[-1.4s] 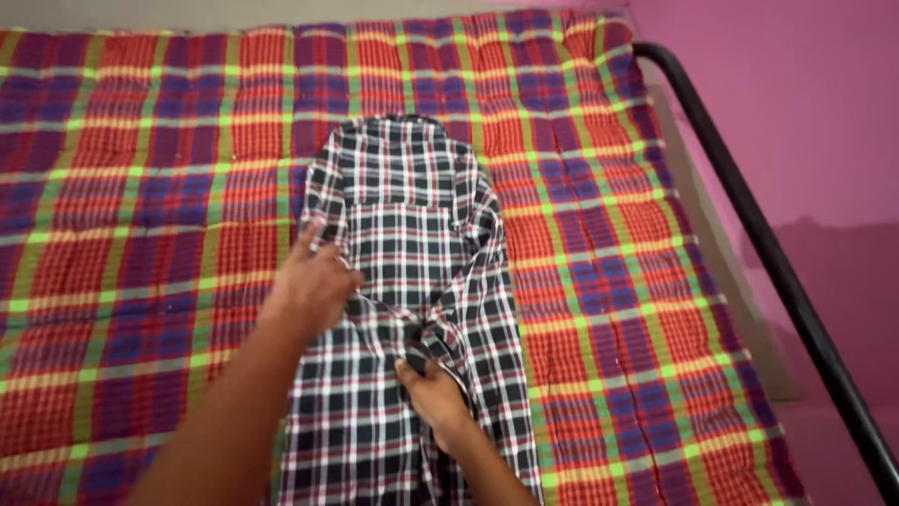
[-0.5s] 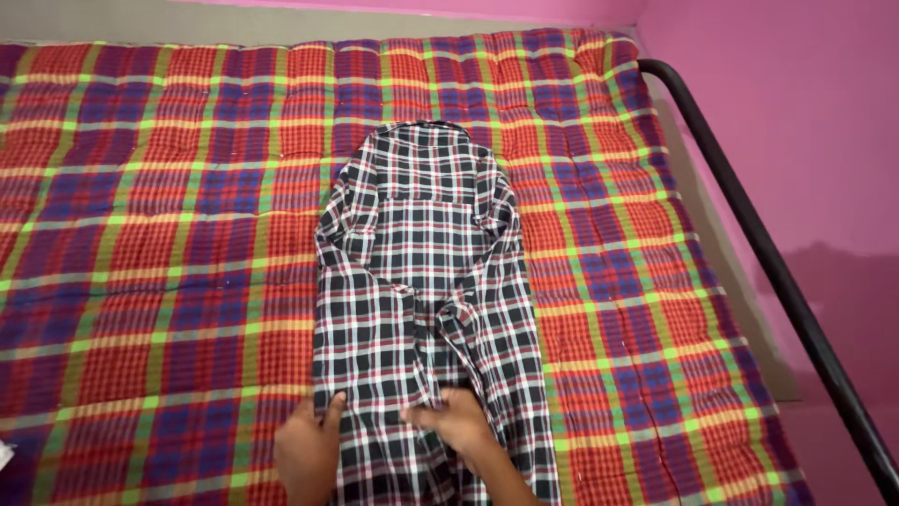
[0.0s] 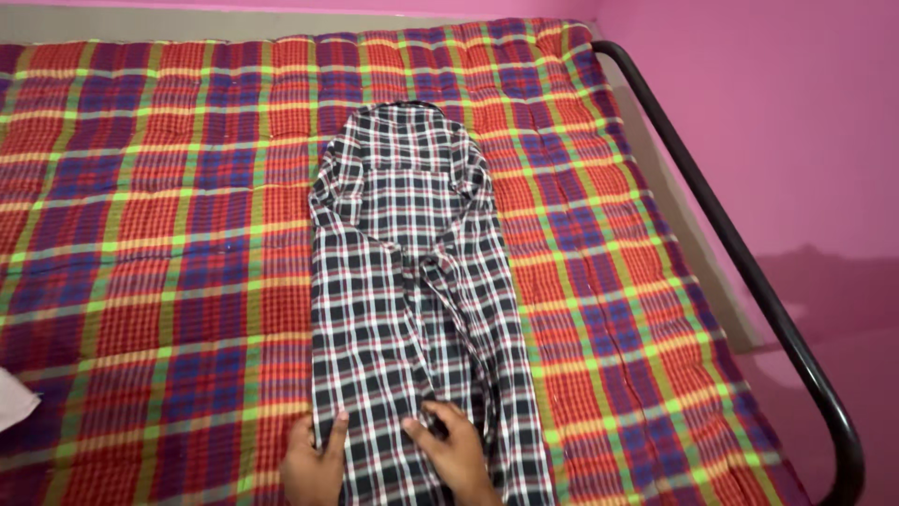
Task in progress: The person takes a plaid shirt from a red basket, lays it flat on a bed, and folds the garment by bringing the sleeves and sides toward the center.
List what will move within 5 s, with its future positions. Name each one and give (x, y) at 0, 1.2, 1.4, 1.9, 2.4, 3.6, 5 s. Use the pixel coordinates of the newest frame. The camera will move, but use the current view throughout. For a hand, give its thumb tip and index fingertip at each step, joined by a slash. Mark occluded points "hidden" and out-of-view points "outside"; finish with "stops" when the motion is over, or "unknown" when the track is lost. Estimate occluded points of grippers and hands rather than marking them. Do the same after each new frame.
black, white and red plaid shirt: (419, 312) (419, 333) (429, 340) (424, 341) (418, 339) (425, 340) (435, 297)
left hand: (345, 418)/(321, 421) outside outside (487, 457)/(457, 426) (446, 457)/(430, 461) (451, 440)/(420, 395) (434, 271)/(420, 279)
right hand: (410, 425)/(422, 410) outside outside (521, 464)/(543, 446) (518, 469)/(531, 455) (476, 488)/(484, 430) (467, 263)/(468, 259)

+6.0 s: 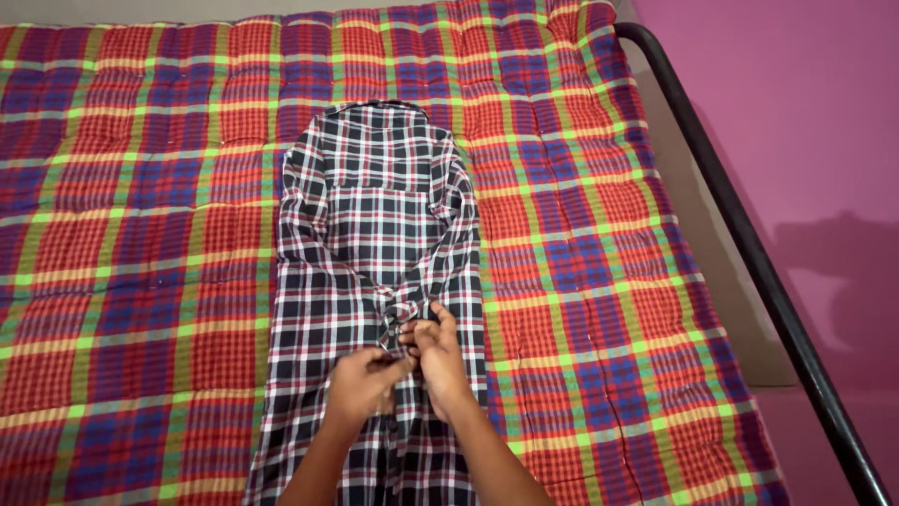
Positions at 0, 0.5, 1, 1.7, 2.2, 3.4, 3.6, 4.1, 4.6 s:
left hand: (404, 356)/(397, 364) (414, 359)/(406, 358) (383, 337)/(364, 322) (371, 296)/(352, 285) (376, 303)/(367, 306) outside/(312, 487) outside outside outside
right hand: (422, 327)/(432, 304) (441, 335)/(434, 323) (403, 387)/(408, 343) (400, 392)/(408, 326) (404, 383)/(427, 328) outside/(426, 470) outside/(454, 505) outside outside

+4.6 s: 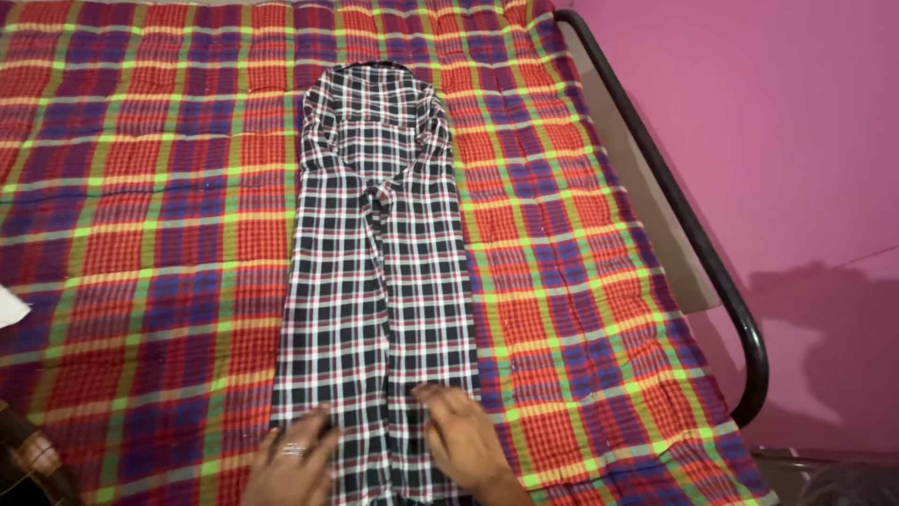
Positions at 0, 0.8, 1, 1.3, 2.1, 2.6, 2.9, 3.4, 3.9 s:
black, white and red plaid shirt: (379, 259) (384, 261) (384, 262) (381, 260) (386, 270) (386, 280) stops
left hand: (331, 464)/(336, 430) (309, 499)/(320, 464) (303, 465)/(320, 435) (305, 397)/(308, 397) (298, 411)/(289, 437) (325, 392)/(280, 391) (407, 401)/(378, 386) (397, 412)/(370, 394) (388, 409)/(363, 387)
right hand: (432, 423)/(416, 394) (474, 466)/(437, 447) (461, 449)/(450, 429) (468, 399)/(451, 388) (474, 381)/(487, 402) (476, 358)/(498, 350) (424, 410)/(431, 360) (428, 419)/(395, 375) (436, 423)/(400, 374)

